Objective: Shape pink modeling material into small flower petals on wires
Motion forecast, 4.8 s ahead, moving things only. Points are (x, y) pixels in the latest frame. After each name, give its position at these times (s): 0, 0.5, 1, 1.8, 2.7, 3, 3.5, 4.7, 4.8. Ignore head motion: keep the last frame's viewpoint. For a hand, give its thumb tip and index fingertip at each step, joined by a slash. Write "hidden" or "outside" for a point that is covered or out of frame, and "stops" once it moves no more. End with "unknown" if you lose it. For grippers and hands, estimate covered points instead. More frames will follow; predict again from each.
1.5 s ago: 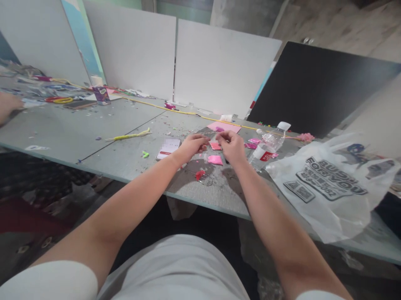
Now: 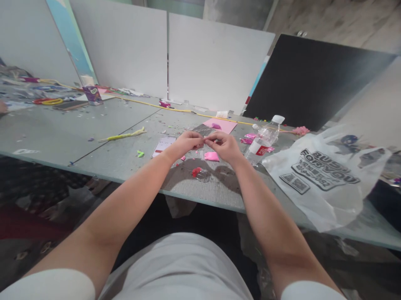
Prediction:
wire with pink flower bud: hidden hidden hidden hidden (195, 151) (193, 176) (190, 173) (183, 181) (183, 180)
small pink clay petal: (204, 139) (207, 140) (207, 139) (215, 138) (207, 161) (206, 172) (206, 173) (203, 182) (203, 182)
left hand: (206, 142)/(201, 147) (209, 143)/(203, 147) (208, 140)/(204, 145) (191, 160)/(193, 158) (195, 153)/(196, 151) (192, 176)/(197, 172) (189, 174)/(192, 171) (175, 184)/(184, 177) (175, 183)/(183, 177)
right hand: (206, 141)/(203, 141) (206, 141)/(206, 140) (208, 138)/(209, 138) (218, 134)/(218, 139) (203, 160)/(203, 158) (202, 173)/(200, 168) (203, 173)/(207, 163) (201, 183)/(200, 181) (202, 183)/(199, 182)

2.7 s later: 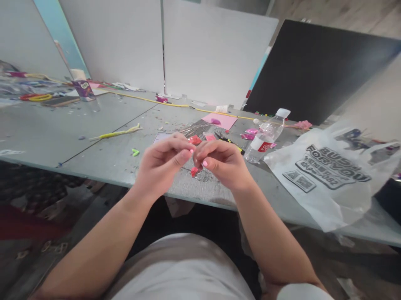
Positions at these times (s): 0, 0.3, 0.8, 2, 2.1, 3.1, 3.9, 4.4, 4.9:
wire with pink flower bud: (191, 152) (189, 182) (184, 179) (172, 190) (172, 190) (189, 207) (188, 201) (185, 197) (188, 203)
small pink clay petal: (205, 163) (203, 177) (203, 179) (200, 191) (201, 191) (196, 193) (192, 190) (194, 190) (192, 192)
left hand: (191, 154)/(193, 151) (187, 183)/(193, 178) (183, 181)/(187, 178) (166, 195)/(175, 188) (166, 194)/(174, 187) (185, 210)/(194, 206) (186, 206)/(194, 201) (185, 201)/(193, 198) (186, 207)/(193, 201)
right hand: (200, 162)/(200, 159) (199, 178)/(197, 172) (200, 179)/(205, 166) (198, 192)/(196, 191) (199, 192)/(196, 192) (195, 192)/(207, 187) (192, 189)/(204, 188) (194, 190)/(205, 189) (194, 192)/(203, 195)

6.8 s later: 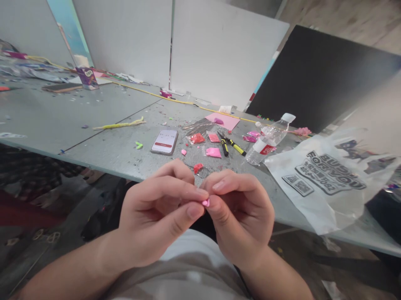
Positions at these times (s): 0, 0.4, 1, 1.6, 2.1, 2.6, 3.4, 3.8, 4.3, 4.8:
wire with pink flower bud: (205, 203) (205, 206) (205, 216) (204, 219) (201, 215) (194, 136) (182, 154) (178, 160) stops
small pink clay petal: (208, 203) (207, 206) (206, 216) (205, 219) (203, 216) hidden hidden hidden hidden hidden
left hand: (204, 211)/(212, 201) (207, 214)/(215, 206) (210, 219)/(218, 216) (206, 222)/(215, 217) (205, 216)/(215, 216) (203, 143)/(205, 144) unknown
right hand: (205, 203)/(215, 195) (205, 208)/(214, 198) (204, 218)/(214, 211) (199, 218)/(213, 210) (192, 225)/(210, 216) (235, 107)/(235, 116) (199, 148)/(199, 148) (199, 144)/(198, 145) (196, 139)/(196, 142) (197, 140)/(197, 143)

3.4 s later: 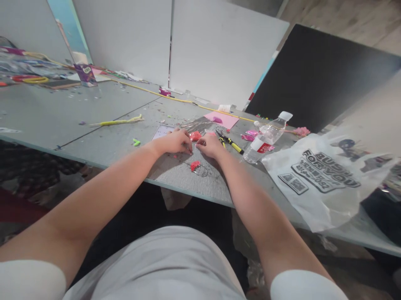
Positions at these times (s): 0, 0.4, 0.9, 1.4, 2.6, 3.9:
right hand: (196, 146)/(196, 146) (197, 142)/(196, 143) (193, 137)/(193, 140) (194, 137)/(194, 140) (199, 134)/(204, 132) (198, 132)/(204, 133)

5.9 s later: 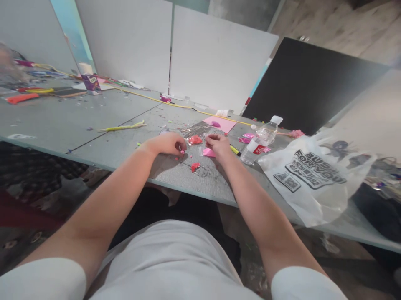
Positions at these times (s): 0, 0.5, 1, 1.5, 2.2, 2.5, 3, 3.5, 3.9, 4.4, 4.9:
small pink clay lump: (182, 152) (188, 142) hidden hidden hidden hidden hidden hidden hidden hidden hidden
left hand: (182, 156)/(184, 152) (184, 145)/(189, 147) (191, 143)/(185, 142) (185, 144)/(188, 144) (190, 139)/(187, 139) (188, 148)/(187, 146) (188, 145)/(187, 147) (186, 150)/(187, 147) (187, 152)/(185, 151) (183, 149)/(186, 148) (189, 148)/(187, 148)
right hand: (203, 136)/(209, 137) (204, 132)/(208, 136) (203, 134)/(207, 136) (202, 134)/(207, 137) (202, 137)/(203, 140) (199, 139)/(202, 141) (197, 140)/(201, 141) (196, 143)/(200, 142) (199, 136)/(201, 144) (198, 136)/(202, 144) (196, 143)/(198, 142)

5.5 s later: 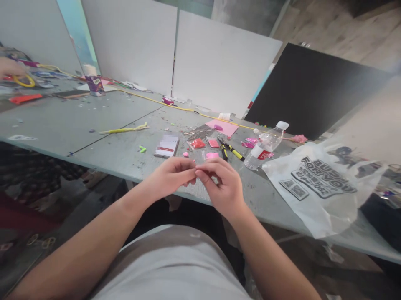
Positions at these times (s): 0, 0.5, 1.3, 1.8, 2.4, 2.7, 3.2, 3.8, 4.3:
small pink clay petal: (196, 171) (195, 200) (192, 210) (207, 204) (203, 208) (195, 205) (194, 211) (232, 125) (219, 136)
left hand: (201, 173)/(193, 181) (198, 202)/(190, 208) (186, 209)/(177, 222) (193, 198)/(190, 215) (195, 205)/(186, 217) (189, 205)/(183, 217) (186, 209)/(180, 220) (188, 160)/(187, 158) (191, 157)/(196, 160)
right hand: (198, 171)/(194, 173) (200, 203)/(189, 199) (191, 219)/(196, 207) (203, 205)/(203, 201) (198, 210)/(201, 202) (194, 212)/(197, 204) (193, 215)/(194, 210) (231, 125)/(226, 136) (221, 133)/(218, 141)

